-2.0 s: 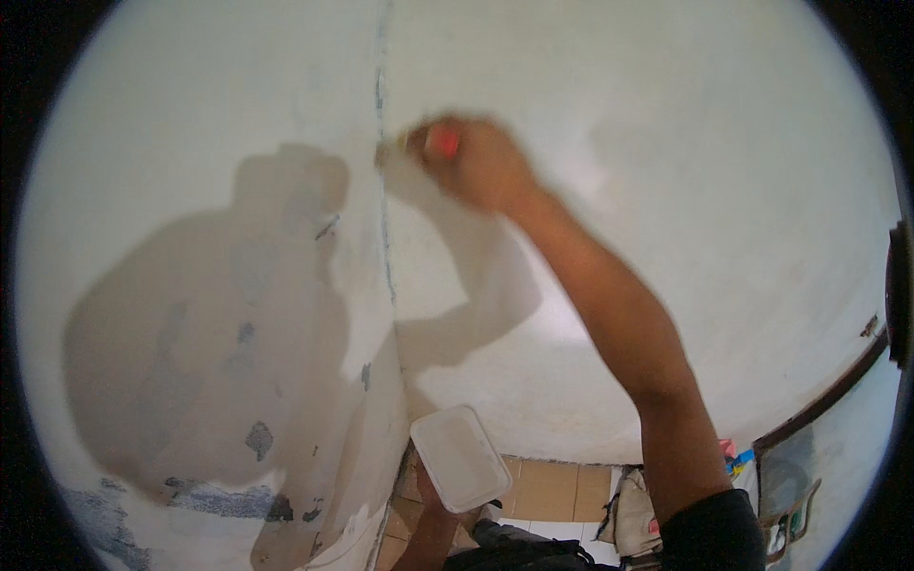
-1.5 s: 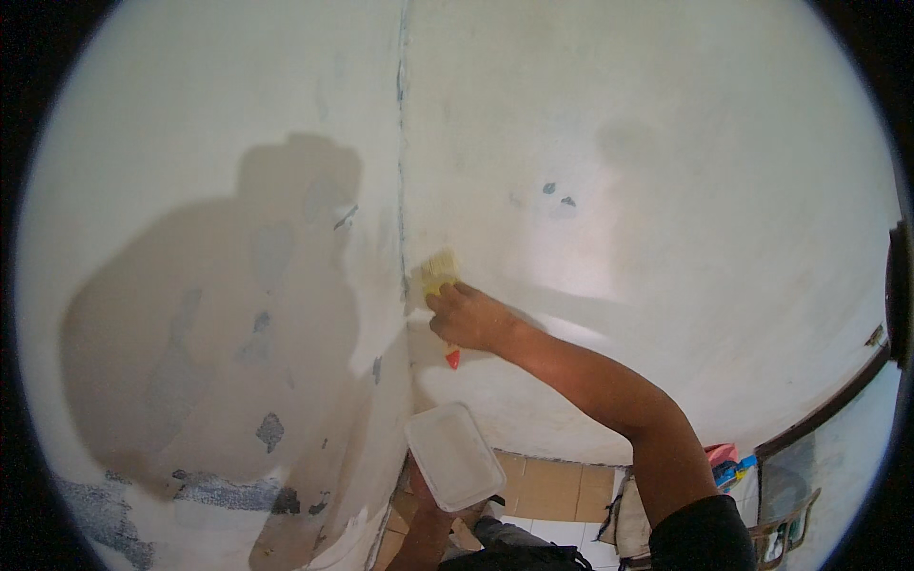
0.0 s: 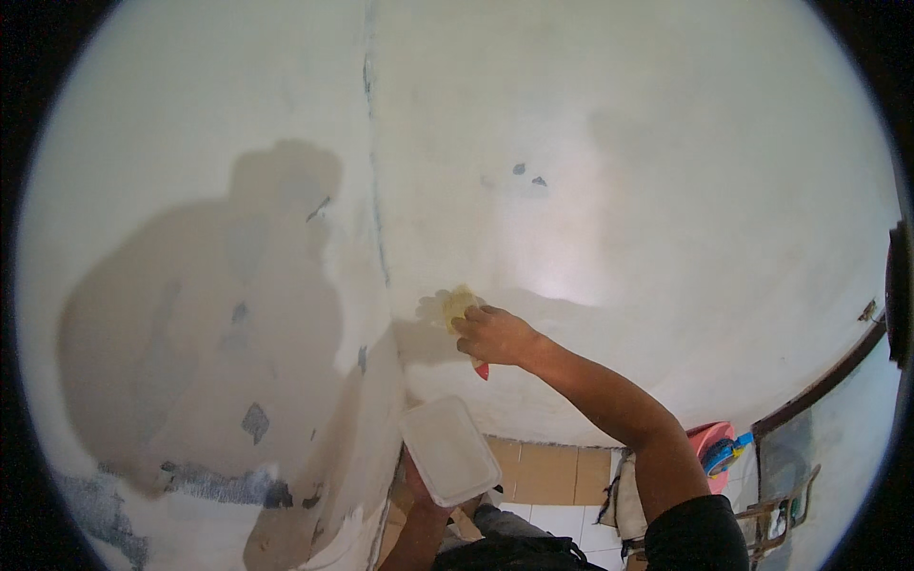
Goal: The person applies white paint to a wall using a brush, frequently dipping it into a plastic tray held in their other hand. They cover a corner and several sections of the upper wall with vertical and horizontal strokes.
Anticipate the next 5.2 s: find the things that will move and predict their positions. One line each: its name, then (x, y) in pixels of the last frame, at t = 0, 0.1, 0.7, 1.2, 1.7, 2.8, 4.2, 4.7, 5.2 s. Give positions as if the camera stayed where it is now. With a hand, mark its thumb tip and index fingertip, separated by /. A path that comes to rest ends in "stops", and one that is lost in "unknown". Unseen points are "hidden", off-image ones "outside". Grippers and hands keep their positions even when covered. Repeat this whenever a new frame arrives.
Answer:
wooden paintbrush with red tip: (468, 325) (483, 243) (500, 271) (510, 337) (564, 235) (641, 80) (538, 445) (528, 456) (536, 450)
white plastic paint tray: (450, 451) (446, 453) (458, 447) (459, 445) (463, 445) (468, 440) (498, 456) (511, 463) (517, 465)
left hand: (403, 444)/(436, 419) (402, 443)/(434, 419) (410, 439)/(440, 415) (417, 436)/(449, 413) (417, 434)/(450, 415) (428, 427)/(461, 406) (459, 440)/(501, 424) (478, 447)/(512, 432) (514, 455)/(518, 433)
right hand: (473, 321)/(463, 315) (490, 256)/(481, 248) (514, 285)/(506, 278) (517, 344)/(507, 336) (557, 272)/(554, 258) (635, 96)/(627, 83) (532, 447)/(540, 434) (533, 482)/(524, 462) (540, 462)/(538, 446)

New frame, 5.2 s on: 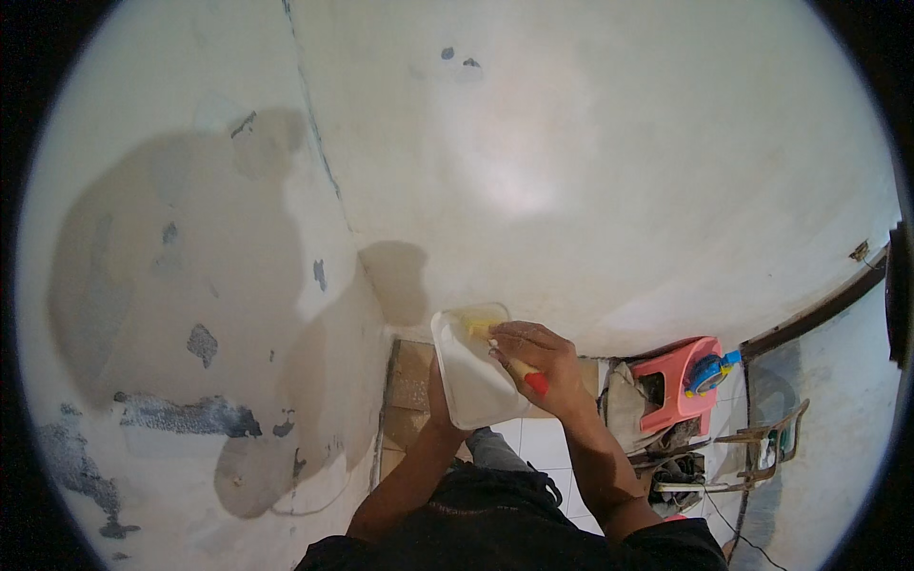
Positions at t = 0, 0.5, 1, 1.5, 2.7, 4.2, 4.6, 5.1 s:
wooden paintbrush with red tip: (497, 348) (513, 348) (508, 355) (502, 362) (501, 359) (521, 233) (541, 152) (571, 60)
white plastic paint tray: (480, 367) (482, 363) (488, 363) (482, 367) (480, 364) (447, 370) (447, 376) (447, 379)
left hand: (474, 354)/(481, 332) (452, 349)/(491, 335) (443, 350)/(494, 338) (440, 355)/(488, 343) (465, 354)/(484, 331) (399, 360)/(437, 337) (404, 365)/(444, 341) (407, 365)/(442, 346)
right hand: (502, 361)/(498, 343) (511, 345)/(516, 337) (501, 355)/(507, 346) (497, 361)/(497, 353) (506, 376)/(498, 361) (524, 240)/(521, 235) (543, 183)/(537, 173) (562, 87)/(557, 72)

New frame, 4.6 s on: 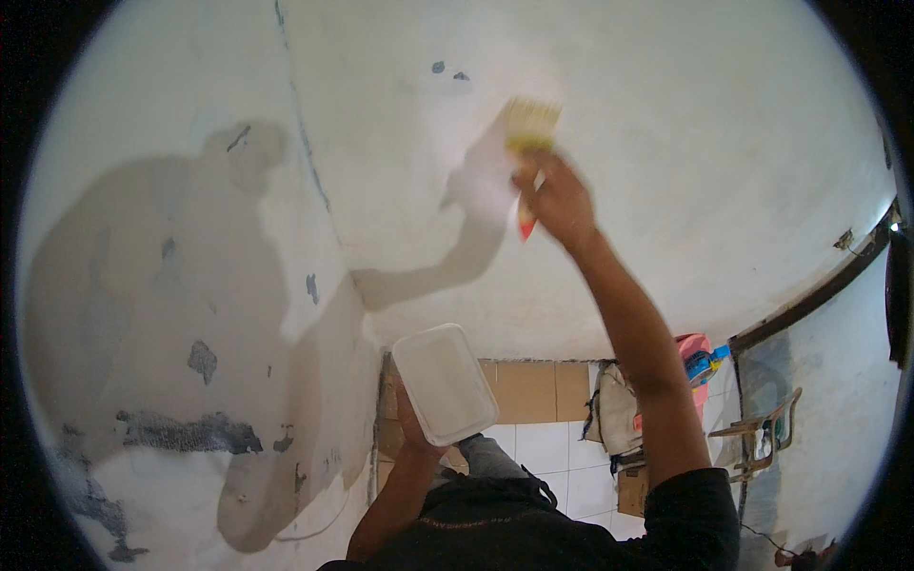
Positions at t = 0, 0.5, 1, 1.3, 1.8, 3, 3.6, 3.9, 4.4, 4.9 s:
wooden paintbrush with red tip: (530, 161) (560, 72) (519, 152) (505, 162) (538, 89) (467, 214) (458, 248) (546, 96) (495, 203) (501, 265)
white plastic paint tray: (444, 384) (443, 387) (445, 376) (445, 367) (445, 359) (442, 361) (440, 361) (442, 359) (445, 355) (453, 352)
left hand: (400, 375)/(439, 350) (404, 375)/(437, 354) (402, 368)/(436, 343) (399, 360)/(434, 335) (403, 351)/(432, 327) (398, 359)/(426, 334) (394, 357)/(425, 331) (400, 356)/(428, 329) (400, 349)/(431, 323) (411, 344)/(441, 319)
right hand: (532, 192)/(526, 182) (551, 98)/(545, 84) (521, 169)/(511, 161) (504, 198)/(497, 190) (532, 107)/(525, 95) (480, 226)/(468, 213) (470, 265)/(459, 258) (531, 110)/(532, 101) (504, 212)/(494, 203) (507, 277)/(499, 273)

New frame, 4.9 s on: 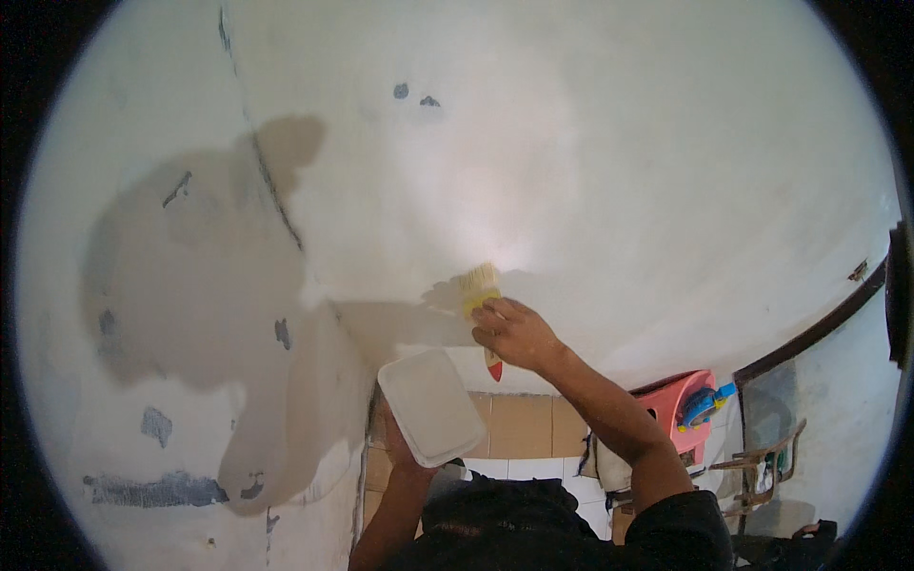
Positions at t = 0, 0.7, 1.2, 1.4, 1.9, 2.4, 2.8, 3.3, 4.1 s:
wooden paintbrush with red tip: (487, 317) (512, 315) (556, 223) (521, 317) (567, 202) (627, 145) (545, 290) (565, 213) (510, 304)
white plastic paint tray: (431, 408) (439, 406) stops
left hand: (385, 398)/(420, 372) (391, 393)/(428, 371) (401, 399)/(435, 375) stops
right hand: (493, 331)/(484, 326) (516, 331)/(506, 324) (551, 261)/(545, 247) (522, 333)/(514, 325) (562, 239)/(556, 226) (617, 158)/(617, 145) (543, 290)/(550, 278) (561, 239)/(560, 227) (513, 316)/(504, 310)

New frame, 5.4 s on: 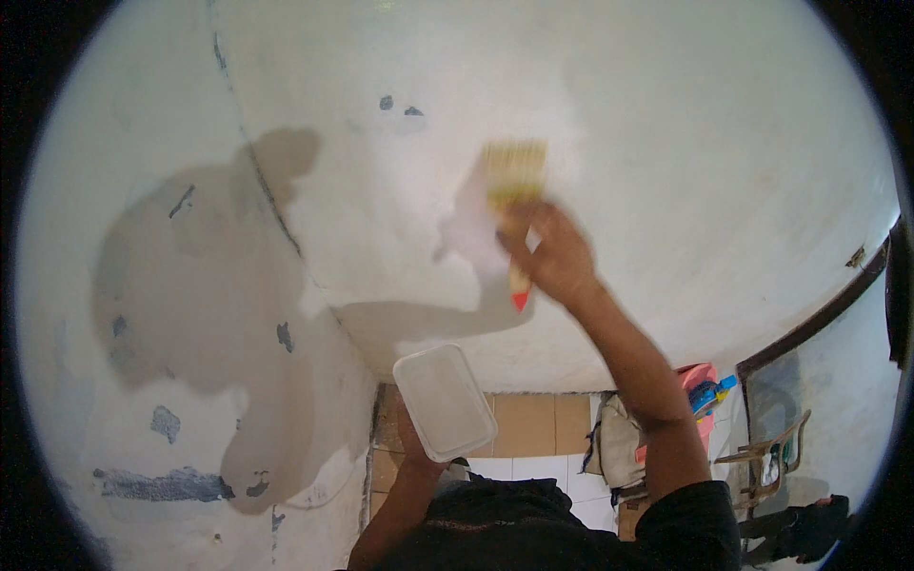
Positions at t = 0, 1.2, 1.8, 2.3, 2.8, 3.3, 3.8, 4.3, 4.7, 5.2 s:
wooden paintbrush with red tip: (517, 217) (550, 318) (518, 382) (514, 380) (495, 378) (504, 371) (492, 388) (499, 384) stops
white plastic paint tray: (444, 403) (454, 397) (466, 394) (473, 392) (478, 391) stops
left hand: (401, 391)/(434, 369) (411, 387)/(446, 368) (421, 379)/(462, 360) (431, 379)/(473, 363) (439, 376)/(485, 363) (435, 375)/(477, 360) (436, 380)/(479, 364) stops
right hand: (514, 248)/(508, 232) (542, 318)/(546, 312) (508, 376)/(518, 372) (504, 375)/(511, 370) (489, 374)/(494, 372) (499, 378)/(504, 367) (498, 414)/(485, 393) (501, 404)/(489, 386) (500, 399)/(493, 383) (507, 395)/(502, 381)

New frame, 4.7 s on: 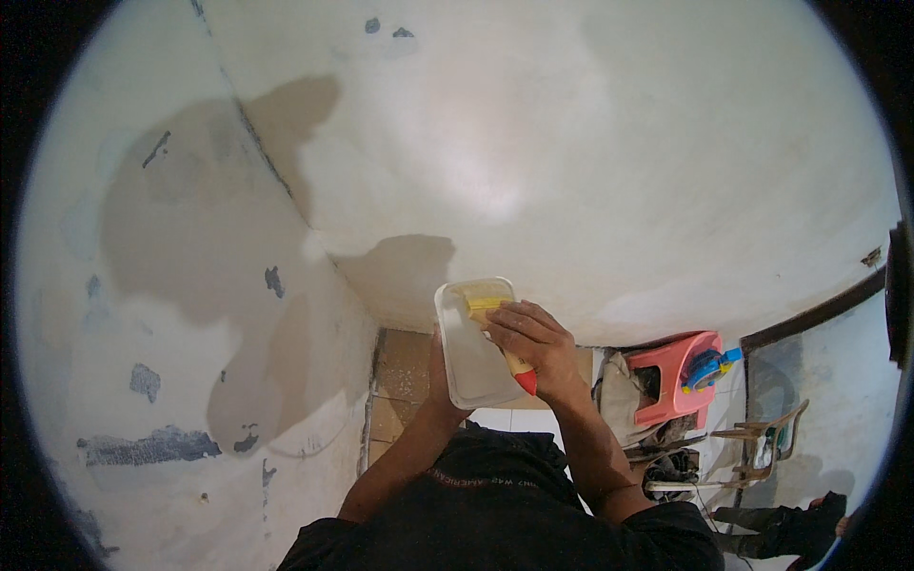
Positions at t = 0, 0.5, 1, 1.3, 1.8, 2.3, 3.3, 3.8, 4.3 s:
wooden paintbrush with red tip: (498, 333) (505, 334) (522, 332) (513, 336) (515, 340) (536, 320) (703, 100) (721, 72) (612, 225)
white plastic paint tray: (483, 343) (482, 342) (485, 345) (486, 340) (488, 339) (478, 344) (454, 338) (458, 341) (464, 341)
left hand: (437, 326)/(483, 314) (437, 327)/(481, 312) (439, 327)/(488, 313) (440, 323)/(487, 313) (441, 324)/(489, 315) (433, 326)/(477, 309) (407, 321)/(445, 304) (415, 323)/(453, 305) (423, 321)/(462, 304)
right hand: (499, 349)/(491, 331) (506, 345)/(501, 329) (519, 327)/(522, 320) (508, 332)/(512, 326) (511, 334)/(515, 328) (533, 322)/(539, 308) (683, 119)/(681, 101) (701, 96)/(691, 65) (620, 242)/(610, 232)

